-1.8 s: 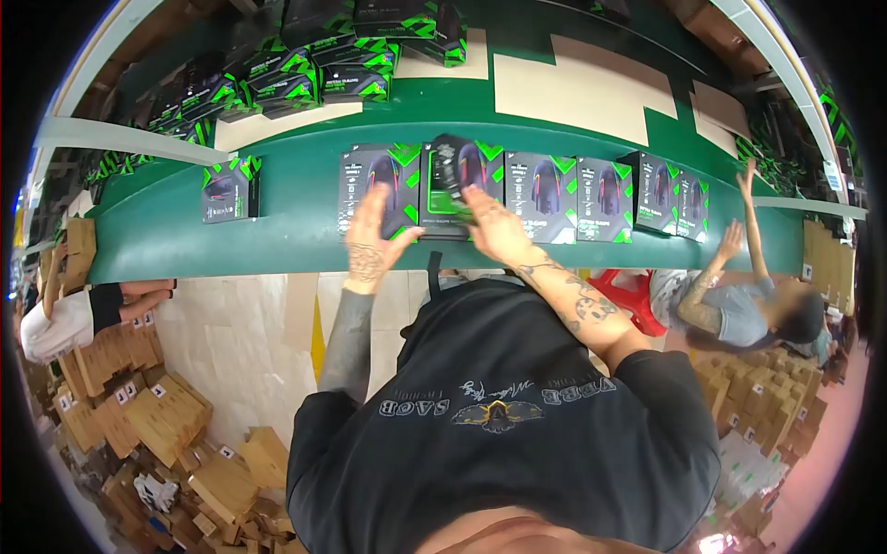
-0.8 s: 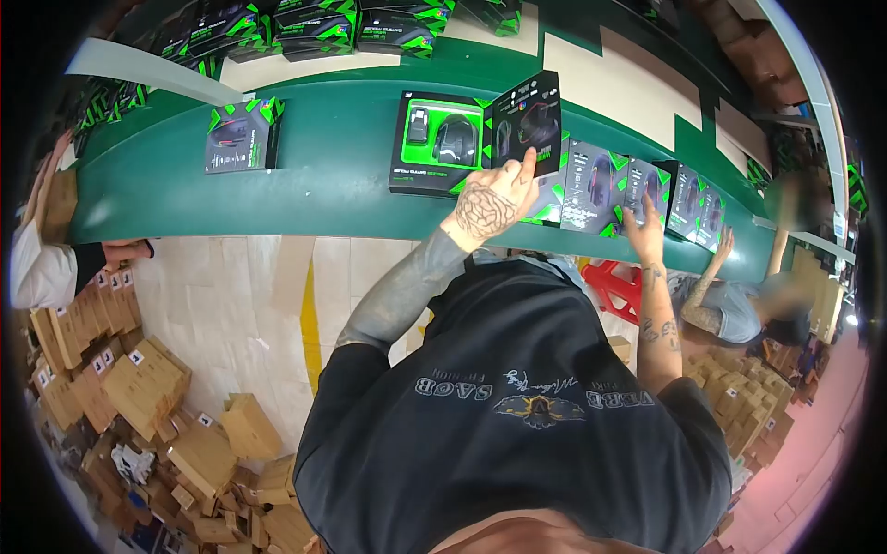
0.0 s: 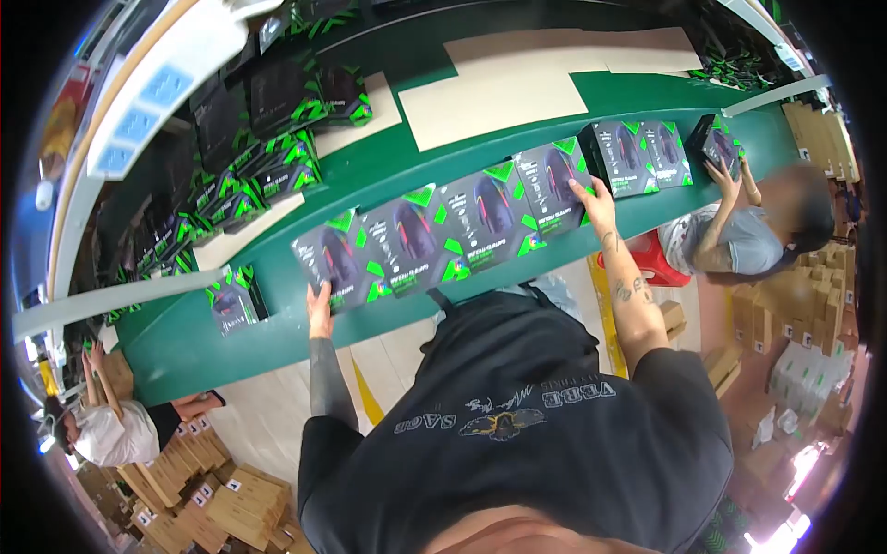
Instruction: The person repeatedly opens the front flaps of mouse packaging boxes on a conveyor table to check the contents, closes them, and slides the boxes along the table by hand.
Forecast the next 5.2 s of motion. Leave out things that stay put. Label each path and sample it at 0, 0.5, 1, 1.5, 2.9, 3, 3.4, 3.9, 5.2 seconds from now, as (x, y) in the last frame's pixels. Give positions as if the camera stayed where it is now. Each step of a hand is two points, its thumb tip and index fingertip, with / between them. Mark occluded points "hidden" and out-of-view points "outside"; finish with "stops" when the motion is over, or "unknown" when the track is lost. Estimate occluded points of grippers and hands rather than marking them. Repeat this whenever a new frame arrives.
black and green mouse box: (337, 260) (363, 122) (383, 97) stops
black and green mouse box: (412, 241) (450, 92) (447, 80) stops
black and green mouse box: (488, 215) (522, 74) (506, 61) stops
black and green mouse box: (557, 187) (578, 60) (563, 57) stops
black and green mouse box: hidden (438, 229) (438, 229) (438, 229) (398, 253) (399, 253) (385, 245) (398, 241) (407, 242)
black and green mouse box: hidden (510, 206) (501, 211) (468, 226) (470, 222) (472, 225) (447, 235) (461, 241) (461, 241)
black and green mouse box: hidden (562, 189) (557, 192) (530, 204) (546, 198) stops
left hand: (327, 282)/(319, 271) (344, 120)/(304, 117) (515, 262)/(495, 209) (477, 270)/(456, 233) (413, 298)/(399, 254) (414, 297)/(401, 258) (429, 271)/(430, 259) (357, 298)/(310, 282) (378, 279)/(363, 267)
right hand: (571, 183)/(585, 178) (596, 64)/(610, 53) (557, 245)/(548, 196) (542, 242)/(538, 211) (526, 209)/(532, 209) (527, 236)/(531, 225) (441, 279)/(428, 233) (408, 282)/(398, 246) (479, 240)/(482, 243)

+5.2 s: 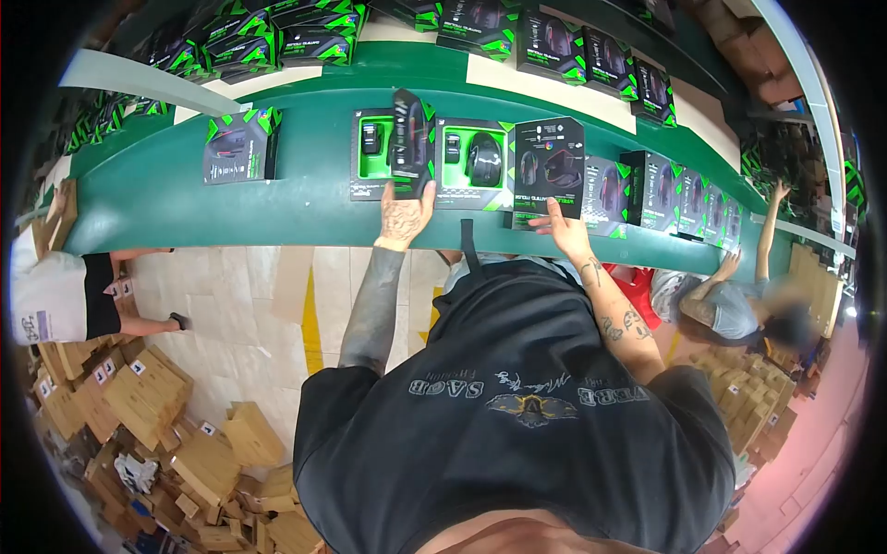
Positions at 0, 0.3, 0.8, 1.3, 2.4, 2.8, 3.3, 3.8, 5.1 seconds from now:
black and green mouse box: (388, 155) (387, 149) (391, 155) (389, 158) (416, 160) (407, 201) (239, 235) (242, 215) hidden
black and green mouse box: (473, 165) (481, 162) (482, 158) (473, 162) (489, 173) (483, 166) (241, 151) (246, 158) (246, 158)
black and green mouse box: (604, 193) (604, 193) (604, 193) (604, 193) (604, 193) (604, 193) hidden hidden (580, 57)
left hand: (436, 186)/(425, 166) (444, 167)/(434, 123) (469, 172)/(469, 146) (334, 184)/(297, 181) (405, 182)/(368, 160) (385, 219)/(363, 208) (238, 256)/(224, 264) (245, 244)/(237, 268) (641, 137)/(590, 119)
right hand: (550, 198)/(542, 202) (564, 165)/(556, 176) (557, 175)/(553, 186) (502, 236)/(491, 193) (512, 216)/(528, 168) (501, 196)/(516, 148) (240, 159)/(221, 137) (285, 147)/(266, 129) (750, 259)/(751, 250)

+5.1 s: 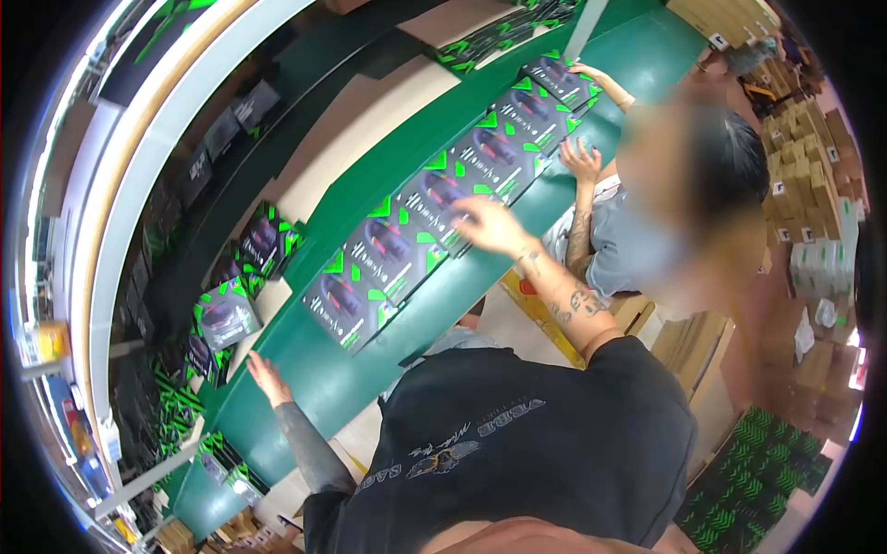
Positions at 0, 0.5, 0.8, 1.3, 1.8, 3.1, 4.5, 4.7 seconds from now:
black and green mouse box: (226, 313) hidden hidden hidden (298, 149) stops
black and green mouse box: (344, 299) (341, 301) (364, 280) (375, 301) (356, 306) (383, 281) (396, 282) (392, 284)
black and green mouse box: (391, 249) (400, 233) (441, 198) (437, 216) (434, 191) (434, 191) (434, 191) (445, 195)
black and green mouse box: (443, 201) (449, 189) (483, 164) (472, 175) (462, 149) (483, 138) stops
black and green mouse box: (492, 155) (501, 145) (524, 119) (506, 130) (501, 97) (523, 85) stops
black and green mouse box: (531, 114) (549, 98) (560, 73) (538, 81) (548, 51) stops
left hand: (250, 352)/(248, 357) (325, 307)/(323, 307) (319, 311)/(319, 320) (325, 333)/(324, 349) (422, 258)/(343, 259) (440, 243)/(399, 210) (386, 304)/(370, 318) (381, 291)/(368, 307)
right hand: (455, 225)/(455, 206) (556, 81)/(576, 78) (545, 76)/(559, 73) (520, 85)/(527, 98) (515, 85)/(497, 56) (532, 102)/(517, 85) (528, 152)/(511, 122) (533, 104)/(544, 78)

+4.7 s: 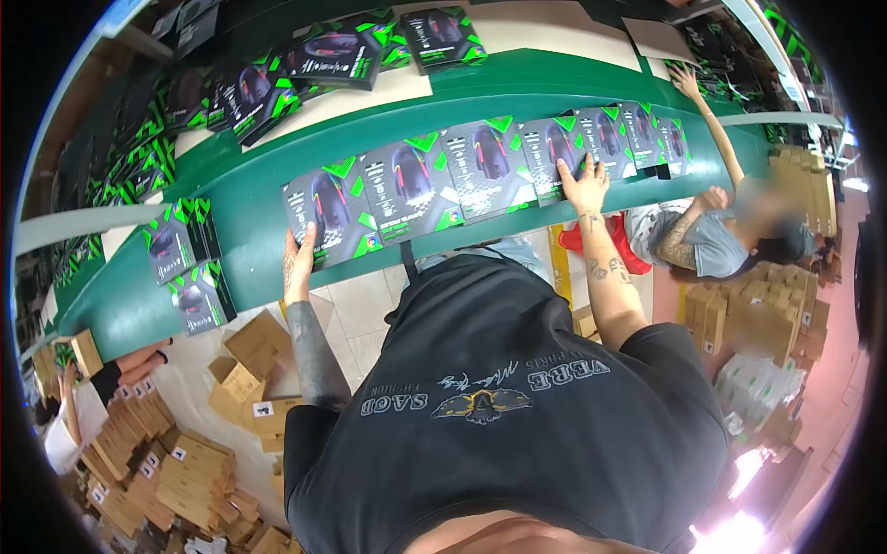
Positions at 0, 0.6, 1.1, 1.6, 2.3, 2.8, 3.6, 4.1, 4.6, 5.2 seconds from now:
black and green mouse box: (330, 213) (321, 201) (260, 69) (257, 72) hidden hidden hidden hidden hidden hidden
black and green mouse box: (412, 187) (405, 177) (343, 32) (243, 91) (243, 91) (243, 91) hidden hidden hidden hidden
black and green mouse box: (488, 166) (482, 161) (421, 13) (322, 59) (322, 59) (322, 59) hidden hidden hidden hidden
black and green mouse box: (554, 158) (554, 155) (497, 6) (405, 36) (405, 36) (405, 36) hidden hidden hidden hidden
black and green mouse box: hidden hidden (554, 158) (554, 158) (554, 158) (554, 158) (554, 158) (554, 158) (554, 158) (575, 158)
left hand: (310, 223)/(296, 223) (302, 226)/(292, 219) (245, 89)/(227, 91) (284, 103)/(262, 75) (358, 246)/(306, 232) (364, 242)/(323, 229) (411, 231)/(395, 206) (389, 243)/(382, 238) (474, 229)/(461, 215) (577, 228)/(566, 205)
right hand: (554, 165)/(586, 152) (561, 153)/(582, 155) (502, 24)/(528, 15) (495, 195)/(485, 152) (458, 219)/(453, 182) (497, 185)/(490, 191) (491, 196)/(495, 203) (478, 234)/(461, 202) (545, 187)/(546, 179) (577, 200)/(565, 176)

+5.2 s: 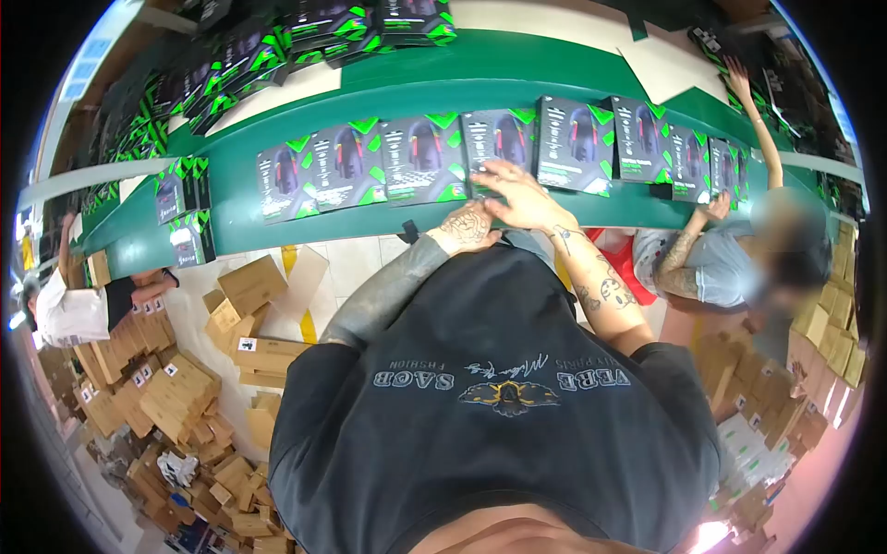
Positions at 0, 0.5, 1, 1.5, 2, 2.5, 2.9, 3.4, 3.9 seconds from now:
black and green mouse box: (575, 144) (594, 144) (591, 144) (591, 144) hidden hidden hidden hidden hidden
black and green mouse box: (288, 179) (288, 179) (288, 179) (289, 177) (250, 181) (259, 178) (240, 154) (210, 60) (113, 89)
black and green mouse box: (346, 165) (346, 165) (346, 165) (346, 165) (311, 171) (308, 172) hidden hidden hidden
black and green mouse box: (423, 159) (423, 159) (423, 159) (423, 159) (379, 166) (357, 166) hidden hidden hidden
black and green mouse box: (499, 150) (506, 152) (516, 147) (494, 146) (420, 151) (381, 159) (289, 129) (277, 31) (159, 41)
left hand: (500, 233)/(496, 204) (508, 183)/(468, 145) (495, 143)/(505, 137) (270, 187)/(260, 190) (239, 196)/(245, 190) (260, 193)/(258, 181) (255, 177)/(248, 147) (197, 59)/(196, 62) (109, 154)/(103, 137)
right hand: (489, 201)/(478, 170) (560, 192)/(561, 171) (534, 165)/(543, 143) (530, 198)/(518, 159) (466, 168)/(487, 152) (435, 168)/(457, 146) (356, 137)/(378, 113) (297, 21)/(325, 0) (433, 199)/(443, 179)

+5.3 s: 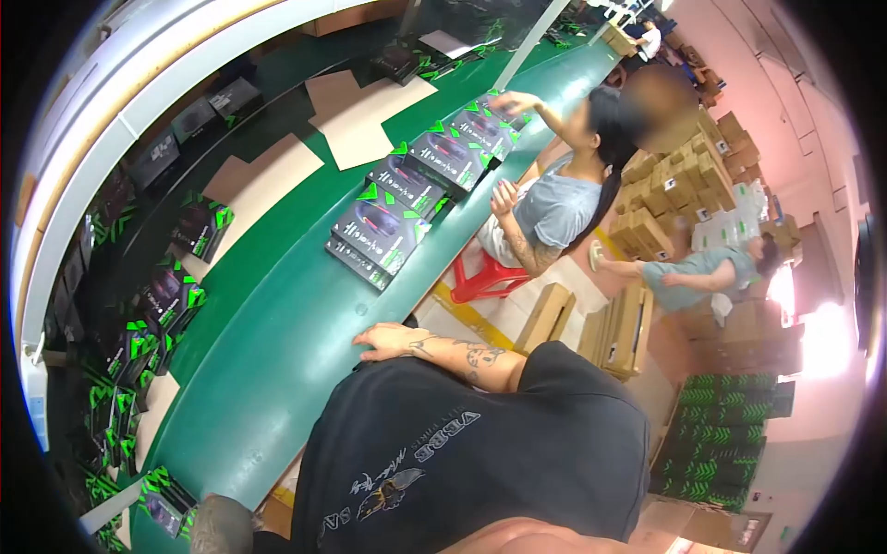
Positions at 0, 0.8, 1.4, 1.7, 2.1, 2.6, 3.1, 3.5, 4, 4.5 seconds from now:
small white earbud: hidden (234, 442) (277, 406) (305, 390) (315, 379) (318, 381) (324, 342) (333, 320) (344, 313) (347, 308)
left hand: outside/(206, 534) (231, 457)/(232, 441) (276, 414)/(278, 403) (300, 398)/(307, 388) (310, 386)/(322, 376) (312, 386)/(322, 375) (327, 345)/(325, 338) (331, 336)/(315, 321) (341, 325)/(334, 315) (344, 322)/(335, 314)
right hand: (364, 359)/(355, 343) (372, 360)/(380, 358) (357, 343)/(360, 342) (326, 372)/(308, 362) (332, 374)/(315, 371) (334, 336)/(331, 336) (334, 349)/(324, 335) (336, 320)/(323, 311) (349, 313)/(335, 305) (353, 309)/(343, 302)

